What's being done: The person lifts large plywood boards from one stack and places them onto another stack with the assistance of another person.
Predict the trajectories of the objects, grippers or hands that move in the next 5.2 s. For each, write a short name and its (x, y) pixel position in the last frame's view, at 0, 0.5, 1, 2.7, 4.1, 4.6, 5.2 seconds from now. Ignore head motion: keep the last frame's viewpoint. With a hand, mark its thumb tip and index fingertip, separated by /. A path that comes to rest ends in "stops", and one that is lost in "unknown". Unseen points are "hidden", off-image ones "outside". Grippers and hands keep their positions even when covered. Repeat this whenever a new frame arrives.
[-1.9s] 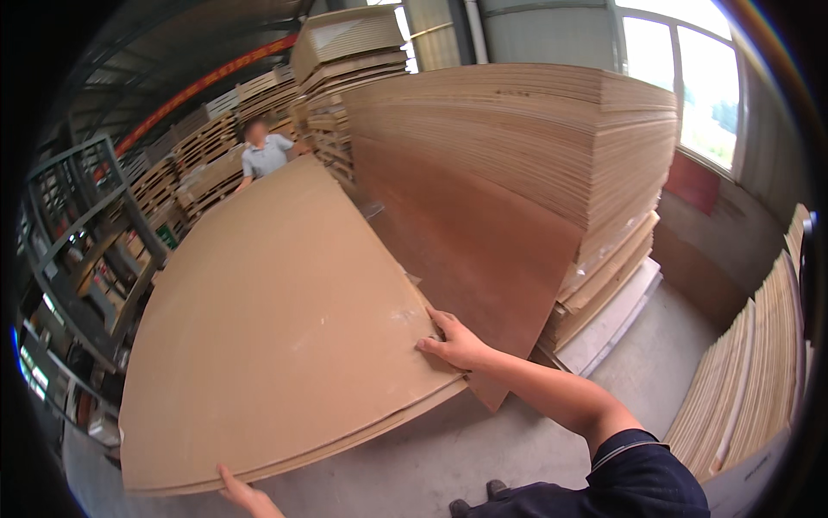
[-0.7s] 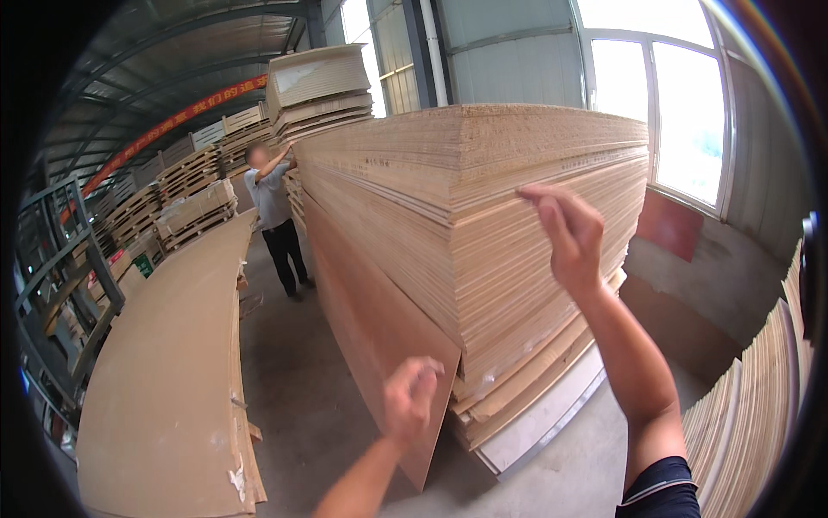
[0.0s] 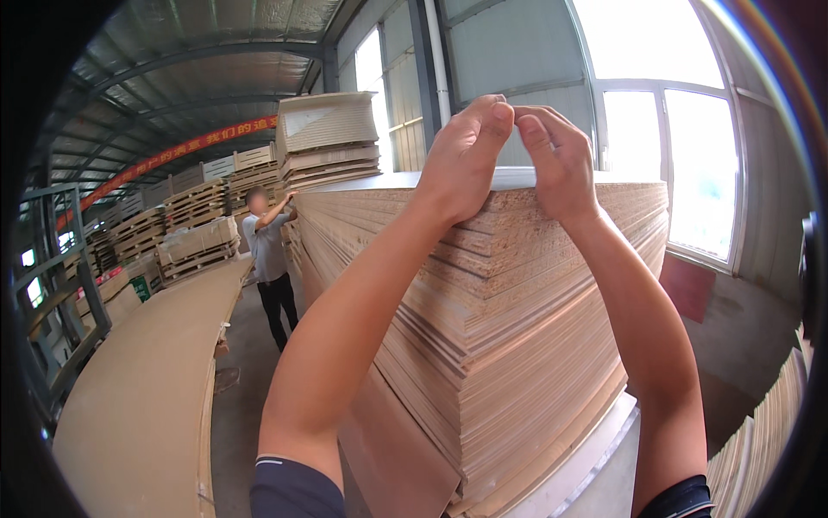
grey laminated board: (401, 183) (390, 184) (406, 204) (136, 292) (123, 293) (123, 296) (119, 301)
left hand: (508, 104)/(501, 105) (461, 67)/(474, 79) (384, 194)/(379, 150) (54, 328)/(54, 312) (66, 322)/(59, 309) stops
right hand: (522, 118)/(508, 112) (498, 93)/(500, 67) (354, 125)/(352, 102) (407, 368)/(404, 299) (459, 183)/(485, 135) (458, 190)/(473, 144) (436, 198)/(450, 151)

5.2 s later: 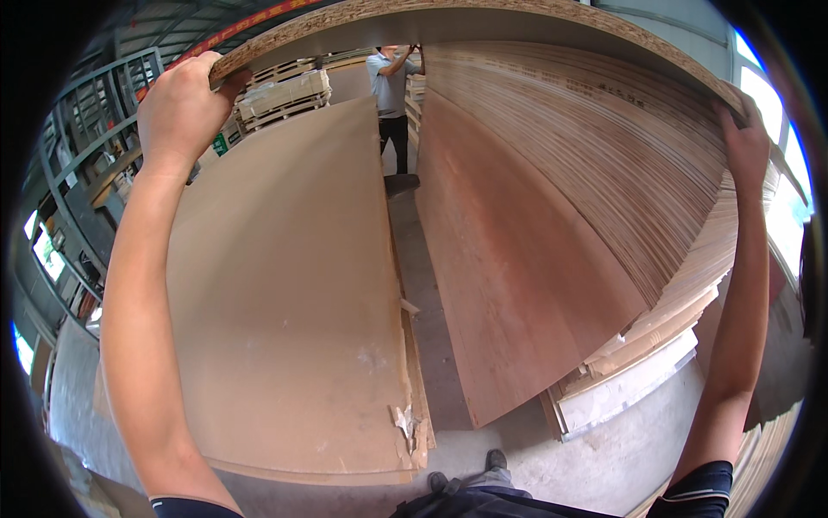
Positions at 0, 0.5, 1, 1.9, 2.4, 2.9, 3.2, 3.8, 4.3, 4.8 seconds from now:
grey laminated board: (466, 23) (470, 23) (472, 20) (402, 15) (321, 93) (241, 150) (221, 180) (230, 232) (247, 265) (256, 274)
left hand: (241, 73)/(221, 64) (238, 73)/(220, 67) (232, 74)/(211, 67) (207, 67)/(187, 46) (117, 280)/(119, 246) (89, 321)/(88, 299) (67, 333)/(67, 312) (76, 374)/(74, 357) (115, 417)/(108, 411) (122, 425)/(131, 416)

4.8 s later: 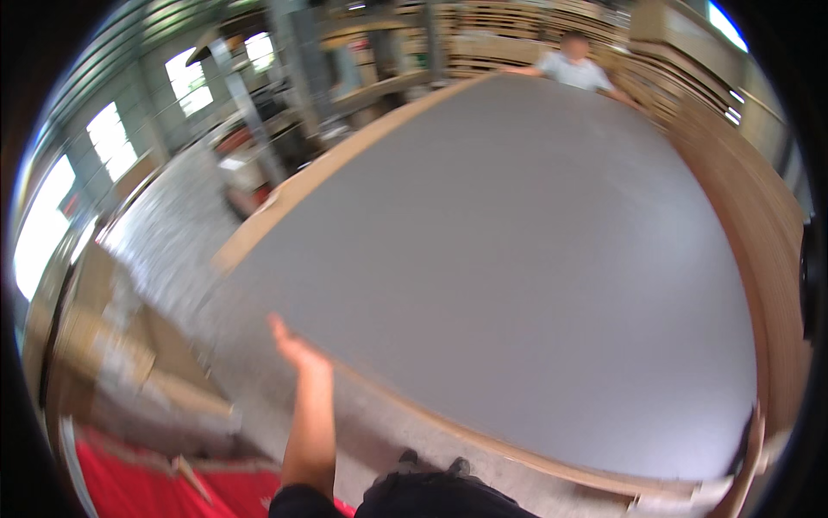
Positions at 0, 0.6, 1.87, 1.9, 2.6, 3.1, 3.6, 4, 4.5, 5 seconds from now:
grey laminated board: (524, 227) (568, 223) (534, 216) (536, 217) (579, 252) (579, 264) stops
left hand: (269, 318)/(280, 306) (264, 319)/(277, 300) (288, 314)/(311, 302) (288, 315)/(311, 302) (288, 357)/(265, 332) (610, 440)/(607, 412) (634, 453)/(628, 428) unknown
right hand: (756, 404)/(751, 401) (750, 406)/(743, 425) (727, 410)/(717, 430) (727, 410)/(718, 429) (713, 413)/(709, 407) (705, 432)/(700, 413) unknown

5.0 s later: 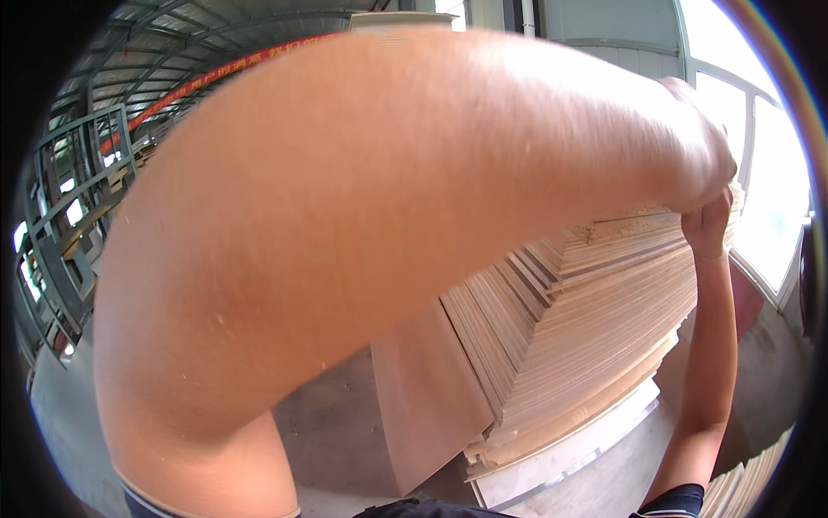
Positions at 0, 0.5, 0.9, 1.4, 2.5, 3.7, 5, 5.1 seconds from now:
grey laminated board: (489, 111) (534, 122) (337, 109) (184, 180) (147, 262) (120, 337) (110, 374) (109, 374)
left hand: (662, 204)/(655, 180) (619, 162)/(617, 146) (148, 220)/(142, 201) (62, 294)/(61, 279) (66, 385)/(63, 369) unknown
right hand: (690, 178)/(687, 165) (644, 145)/(637, 114) (252, 176)/(223, 132) (256, 171)/(250, 138) (132, 312)/(126, 292) (155, 393)/(159, 373) (368, 390)/(387, 408) (374, 400)/(393, 418)

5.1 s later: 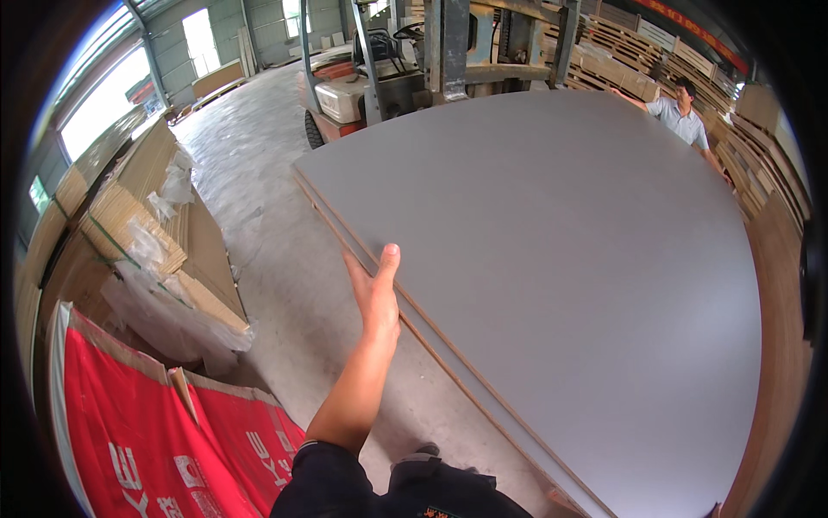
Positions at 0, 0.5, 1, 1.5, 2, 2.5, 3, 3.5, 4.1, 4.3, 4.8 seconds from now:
grey laminated board: (582, 240) (641, 247) (708, 325) hidden hidden hidden hidden hidden hidden hidden hidden
left hand: (391, 245)/(348, 250) (372, 247)/(343, 247) (353, 224)/(339, 213) unknown
right hand: (722, 506)/(709, 517) (707, 514)/(697, 517) (702, 501)/(692, 508) unknown

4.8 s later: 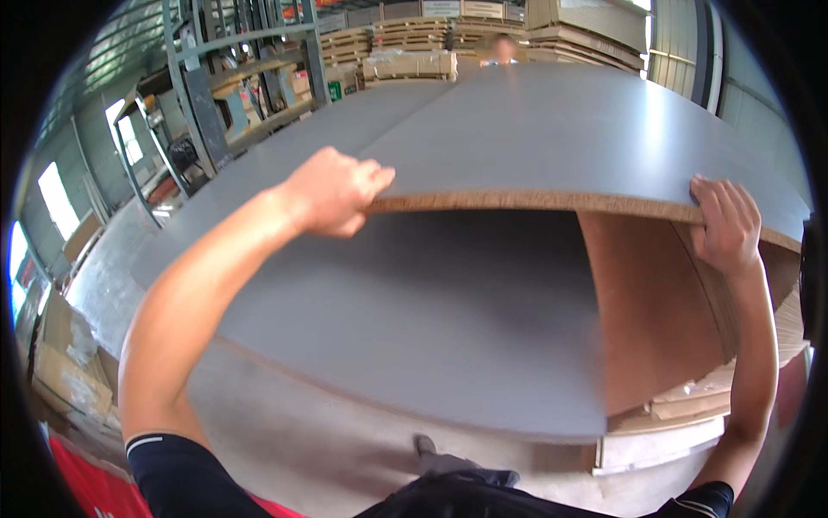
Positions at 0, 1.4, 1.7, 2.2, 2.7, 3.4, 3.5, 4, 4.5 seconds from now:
grey laminated board: (543, 129) (287, 149) (395, 178) (401, 197) (324, 213) (375, 203) (378, 207) (452, 218) (452, 218)
left hand: (347, 211)/(379, 176) (164, 234)/(177, 204) (187, 268)/(190, 243) (219, 299)/(214, 272) (215, 310)/(218, 288) (198, 306)/(204, 295) (199, 305)/(204, 289) (230, 302)/(242, 285) (722, 238)/(724, 215)
right hand: (713, 213)/(703, 183) (295, 255)/(294, 230) (658, 289)/(683, 276) (695, 309)/(692, 326) (673, 327)/(671, 349) (624, 357)/(636, 382) (623, 360)/(635, 387) (603, 400)/(606, 382) (794, 347)/(794, 337)

